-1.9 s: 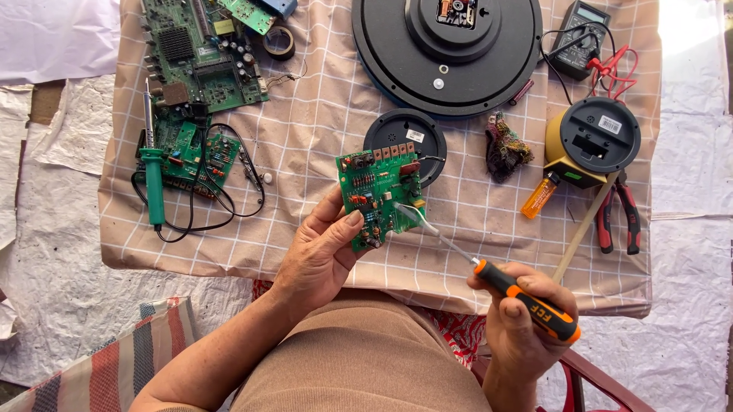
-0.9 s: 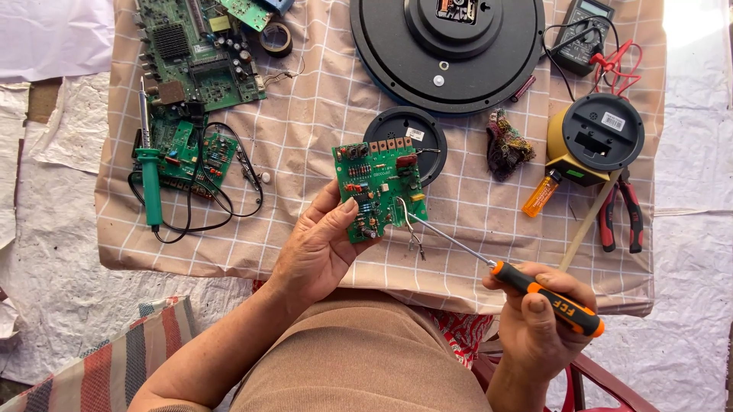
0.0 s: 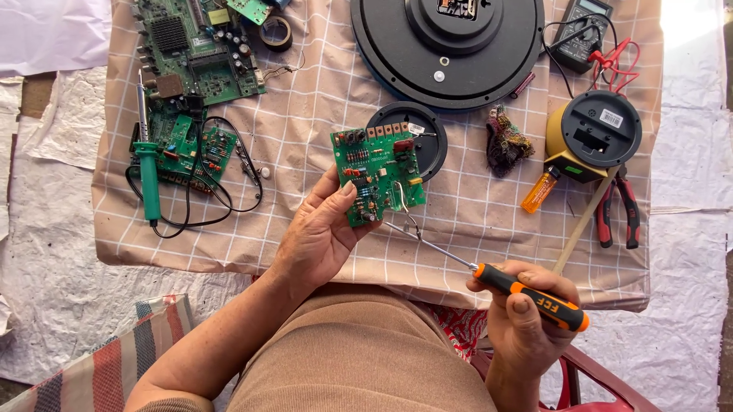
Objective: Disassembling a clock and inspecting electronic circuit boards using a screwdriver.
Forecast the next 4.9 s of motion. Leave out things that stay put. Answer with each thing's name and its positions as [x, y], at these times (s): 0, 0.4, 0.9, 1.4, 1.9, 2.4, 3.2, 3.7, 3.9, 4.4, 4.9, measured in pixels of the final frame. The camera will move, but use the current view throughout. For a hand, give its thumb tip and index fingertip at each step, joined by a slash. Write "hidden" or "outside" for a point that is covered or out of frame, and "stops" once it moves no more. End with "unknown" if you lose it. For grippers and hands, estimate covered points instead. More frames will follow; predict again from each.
small green circuit board with white wires: [377, 173] [377, 170] [375, 177] [377, 179] [376, 179] [373, 179] [375, 180] [373, 175] [375, 177] [373, 178] [381, 187]
orange and black screwdriver: [493, 277] [494, 281] [495, 275] [502, 271] [503, 267] [486, 277] [482, 282] [497, 282] [491, 279] [499, 275] [512, 274]
right hand: [518, 299]/[528, 281] [519, 303]/[531, 285] [516, 299]/[530, 282] [522, 294]/[537, 278] [523, 289]/[538, 274] [494, 303]/[514, 290] [488, 308]/[508, 297] [510, 311]/[532, 299] [497, 308]/[520, 295] [511, 303]/[530, 293] [532, 300]/[550, 288]

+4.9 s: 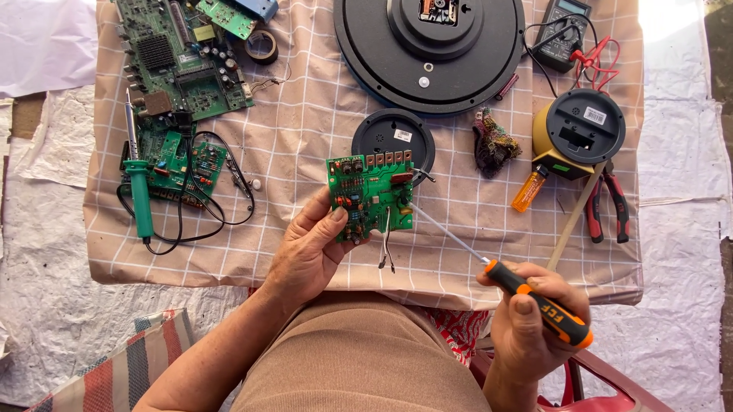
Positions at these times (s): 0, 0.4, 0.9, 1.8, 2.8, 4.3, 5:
small green circuit board with white wires: [370, 195] [374, 199] [376, 201] [376, 200] [378, 202] [379, 213] [376, 210]
orange and black screwdriver: [502, 276] [509, 281] [507, 282] [505, 281] [509, 274] [517, 262] [514, 265]
right hand: [522, 301]/[539, 288] [529, 307]/[546, 293] [525, 308]/[542, 295] [524, 308]/[539, 295] [528, 300]/[546, 287] [536, 280]/[552, 270] [537, 284]/[549, 272]

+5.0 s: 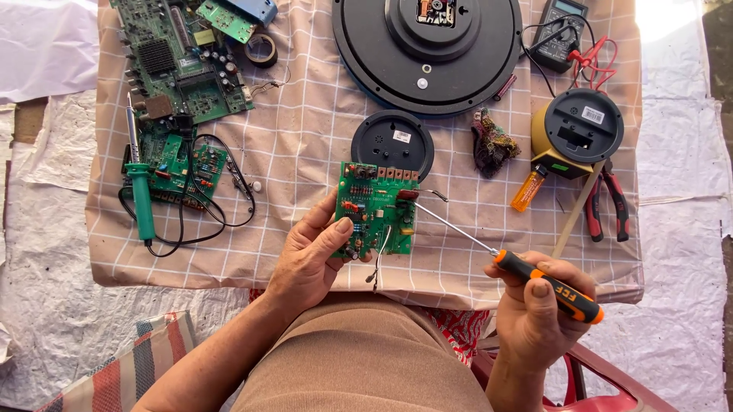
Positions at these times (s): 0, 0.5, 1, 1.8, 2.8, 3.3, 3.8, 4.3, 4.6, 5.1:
small green circuit board with white wires: [376, 211] [381, 211] [381, 209] [382, 211] [386, 221] [384, 248] [392, 250] [384, 233] [381, 230] [381, 226]
orange and black screwdriver: [513, 264] [515, 262] [506, 262] [518, 260] [528, 286] [530, 289] [520, 287] [540, 293] [544, 288] [533, 287]
left hand: [347, 224]/[350, 184] [354, 224]/[358, 184] [356, 224]/[357, 181] [357, 227]/[357, 184] [355, 234]/[361, 198] [353, 238]/[367, 210] [362, 243]/[378, 215] [349, 237]/[359, 204] [345, 236]/[354, 203] [347, 236]/[353, 200]
right hand: [536, 283]/[548, 271] [540, 279]/[552, 265] [528, 281]/[540, 268] [538, 276]/[554, 266] [556, 309]/[564, 293] [563, 306]/[570, 293] [551, 307]/[560, 287] [572, 314]/[580, 301] [573, 308]/[586, 298] [558, 307]/[574, 294]

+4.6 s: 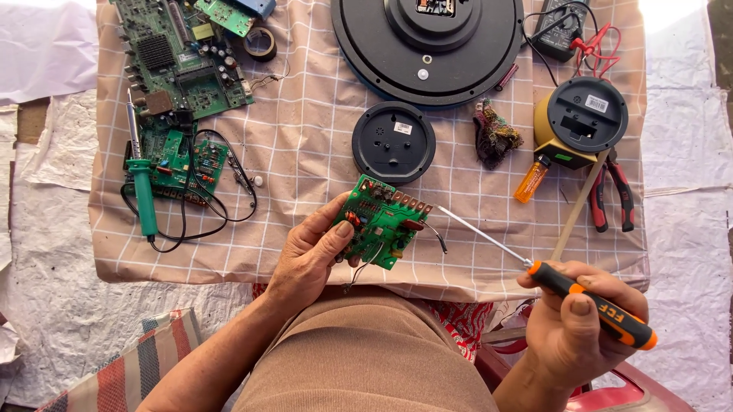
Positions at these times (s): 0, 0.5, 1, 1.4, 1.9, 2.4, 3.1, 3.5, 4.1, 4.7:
small green circuit board with white wires: [383, 222] [382, 218] [378, 218] [367, 213] [352, 228] [359, 242] [381, 154] [369, 156] stops
orange and black screwdriver: [547, 277] [537, 276] [529, 273] [551, 281] [534, 281] [521, 324] [522, 259] [495, 205] [464, 189] [444, 199]
left hand: [346, 227]/[355, 195] [349, 227]/[354, 193] [347, 225]/[354, 191] [335, 218]/[341, 188] [320, 234]/[324, 206] [331, 246]/[340, 218] [363, 153]/[367, 125] [348, 151]/[352, 131] stops
right hand: [577, 296]/[590, 286] [562, 295]/[578, 282] [552, 292]/[565, 279] [577, 296]/[588, 286] [566, 294]/[575, 284] [550, 344]/[556, 329] [557, 275]/[556, 259] [522, 218]/[530, 208] [480, 198]/[489, 187] [454, 216]/[473, 201]

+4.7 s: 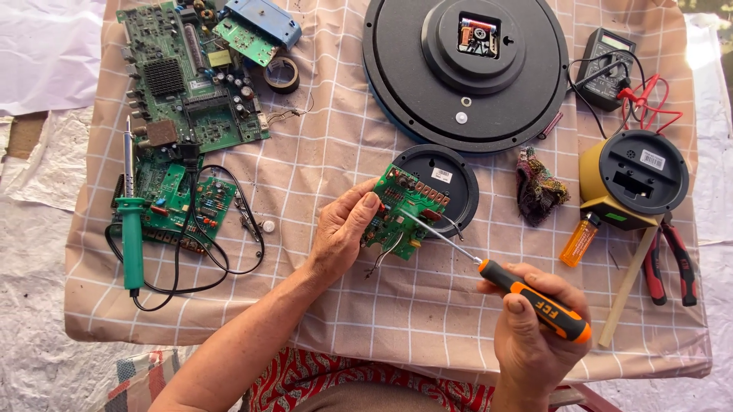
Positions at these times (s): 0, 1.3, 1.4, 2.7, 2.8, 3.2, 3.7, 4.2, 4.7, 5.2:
small green circuit board with white wires: [403, 213] [405, 215] [397, 210] [287, 175] stops
orange and black screwdriver: [498, 276] [496, 285] [523, 282] [682, 248] [697, 204] [563, 167] [498, 191] [492, 190] [474, 204] [490, 192]
small black clock body with white dial: [442, 183] [442, 183] [442, 183] [442, 183] [442, 183] [442, 183] [433, 195] [436, 192] [421, 210] [401, 205]
black ring-shaped clock casing: hidden hidden hidden hidden hidden hidden hidden [394, 190] [384, 212] [362, 210]
left hand: [374, 200]/[386, 184] [375, 203]/[386, 186] [360, 196]/[371, 176] [400, 208]/[386, 163] [411, 222]/[397, 168] [424, 224]/[386, 158] [414, 217]/[392, 166] [386, 205]/[384, 164] [359, 204]/[387, 152] [336, 175]/[393, 172]
right hand: [513, 301]/[536, 282] [514, 313]/[532, 295] [545, 311]/[559, 291] outside outside [536, 165]/[544, 159] [472, 193]/[473, 185] [470, 191]/[471, 180] [447, 206]/[448, 195] [473, 197]/[486, 172]

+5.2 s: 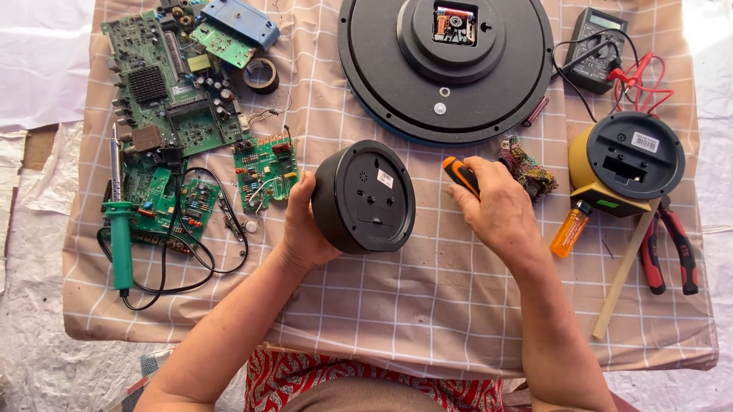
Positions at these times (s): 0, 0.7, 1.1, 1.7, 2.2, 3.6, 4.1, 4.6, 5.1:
orange and black screwdriver: [468, 181] [488, 192] stops
small black clock body with white dial: [373, 197] [404, 219] [406, 227] [438, 200] [432, 170] [426, 188] [415, 197] stops
black ring-shaped clock casing: [334, 203] [374, 219] [375, 227] [361, 204] [359, 194] [339, 137] [329, 132] stops
left hand: [307, 169]/[364, 164] [350, 232]/[380, 159] [353, 239]/[387, 163] [319, 185]/[376, 165] [307, 180]/[358, 153] [318, 157]/[284, 118] [295, 149]/[294, 117] [324, 172]/[318, 151] [388, 217]/[375, 179]
right hand: [452, 187]/[465, 161] [389, 283]/[407, 175] [396, 290]/[410, 178] [482, 219]/[456, 134] [483, 169]/[457, 147] [453, 180]/[452, 154] [442, 178]/[452, 152] [432, 178]/[447, 154] [448, 168]/[454, 178]

